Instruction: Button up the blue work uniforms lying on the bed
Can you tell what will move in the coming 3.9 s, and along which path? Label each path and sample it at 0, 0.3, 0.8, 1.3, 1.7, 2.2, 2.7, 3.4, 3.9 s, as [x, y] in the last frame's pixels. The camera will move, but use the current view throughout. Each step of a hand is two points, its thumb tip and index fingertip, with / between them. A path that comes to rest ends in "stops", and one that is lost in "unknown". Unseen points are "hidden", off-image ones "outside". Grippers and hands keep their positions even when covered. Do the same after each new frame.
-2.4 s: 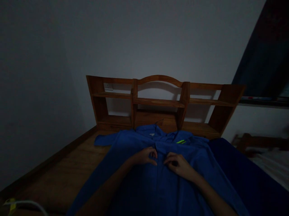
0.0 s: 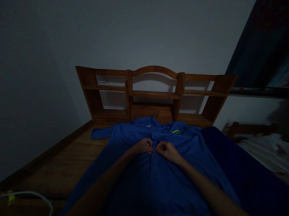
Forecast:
blue work shirt with neon stripes: [153, 165] [153, 165] [153, 166] [153, 165] [153, 164] [154, 174] [153, 181] [154, 180] [154, 177]
right hand: [157, 151]/[157, 150] [157, 150]/[158, 150] [157, 150]/[158, 151] [162, 144]/[160, 145] [164, 141]/[162, 142] [163, 189]/[156, 192] [162, 198]/[154, 191] [159, 185]/[157, 183] [156, 189]/[158, 185]

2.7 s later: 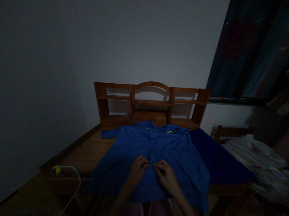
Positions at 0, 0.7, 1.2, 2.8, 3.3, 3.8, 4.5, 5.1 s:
left hand: [148, 164]/[150, 163] [149, 159]/[152, 159] [150, 161]/[152, 161] [151, 164]/[149, 158] [152, 213]/[151, 206] [152, 195]/[152, 192] [148, 186]/[146, 194] [148, 186]/[149, 192]
right hand: [156, 167]/[152, 164] [155, 158]/[154, 159] [153, 163]/[154, 162] [157, 156]/[156, 157] [157, 206]/[157, 192] [159, 198]/[158, 194] [154, 187]/[152, 185] [155, 183]/[155, 186]

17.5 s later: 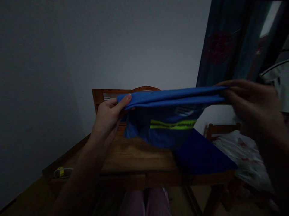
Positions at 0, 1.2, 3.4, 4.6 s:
blue work shirt with neon stripes: [167, 115] [196, 150] [193, 149] [192, 144]
left hand: [132, 98]/[133, 101] [187, 155]/[186, 154] [182, 143]/[174, 136] [149, 146]/[150, 146]
right hand: [222, 90]/[216, 87] [217, 146]/[218, 144] [202, 139]/[208, 142] [207, 157]/[202, 148]

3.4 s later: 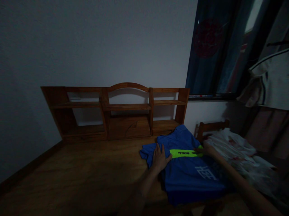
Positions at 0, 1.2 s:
left hand: [172, 155]/[162, 145] [125, 171]/[128, 168]
right hand: [196, 146]/[202, 150] [206, 181]/[198, 166]

